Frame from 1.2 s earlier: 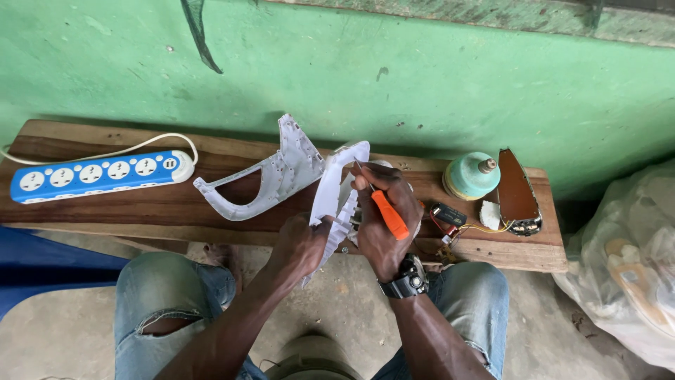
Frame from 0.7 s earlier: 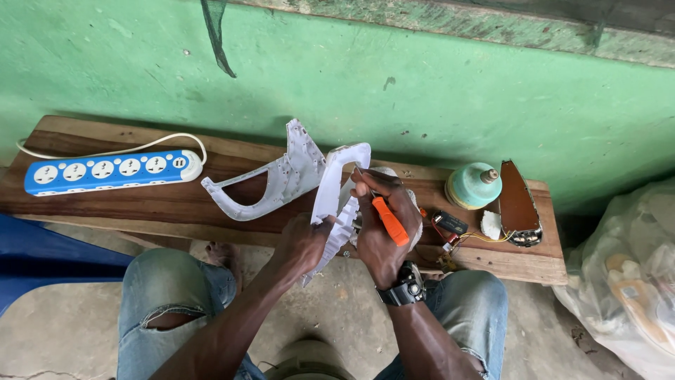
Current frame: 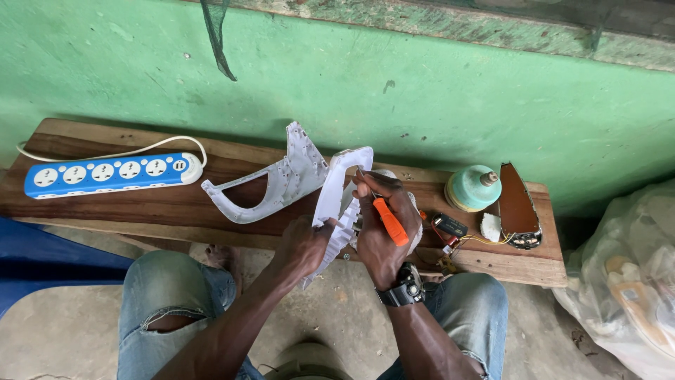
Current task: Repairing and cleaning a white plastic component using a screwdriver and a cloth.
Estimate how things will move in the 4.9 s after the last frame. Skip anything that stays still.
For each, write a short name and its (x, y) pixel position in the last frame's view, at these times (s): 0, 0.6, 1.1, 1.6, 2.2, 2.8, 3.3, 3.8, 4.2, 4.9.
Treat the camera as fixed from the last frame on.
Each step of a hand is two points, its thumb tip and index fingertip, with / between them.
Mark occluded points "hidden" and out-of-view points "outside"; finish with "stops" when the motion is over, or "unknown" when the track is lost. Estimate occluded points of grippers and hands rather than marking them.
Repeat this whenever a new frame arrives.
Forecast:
white plastic iron housing with closed handle loop: (336, 211) (338, 211) (340, 212) (340, 212) (341, 212) (307, 182) (314, 183) (337, 216) (330, 231) (277, 271)
orange-handled screwdriver: (386, 215) (388, 216) (394, 218) (393, 218) (384, 220) (430, 213) (417, 211) (416, 211) (387, 226) (353, 272)
left hand: (333, 230)/(326, 225) (333, 227)/(326, 227) (332, 231)/(327, 226) (335, 230)/(330, 224) (337, 233)/(330, 226) (297, 203)/(301, 203) (294, 201)/(294, 175) (335, 227)/(326, 228) (322, 240)/(323, 215) (277, 185)/(269, 220)
right hand: (359, 187)/(366, 177) (360, 188)/(368, 177) (367, 189)/(375, 180) (367, 189)/(374, 181) (359, 193)/(366, 180) (402, 199)/(400, 193) (388, 201)/(387, 194) (395, 192)/(386, 184) (353, 215)/(358, 208) (315, 250)/(317, 231)

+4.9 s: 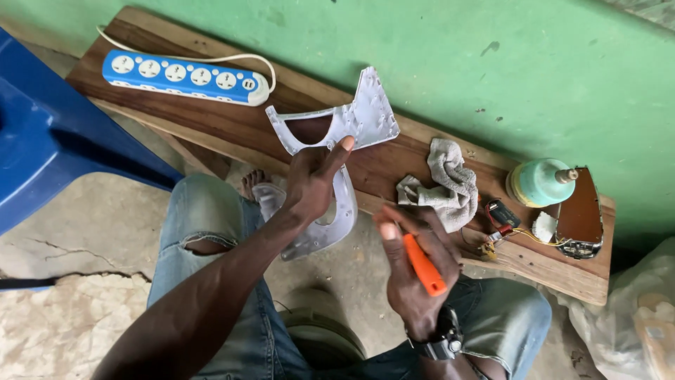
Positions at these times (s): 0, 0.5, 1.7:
orange-handled screwdriver: (420, 259) (391, 253) (373, 251)
right hand: (383, 224)/(388, 205) (359, 232)/(374, 222) (351, 228)/(358, 217)

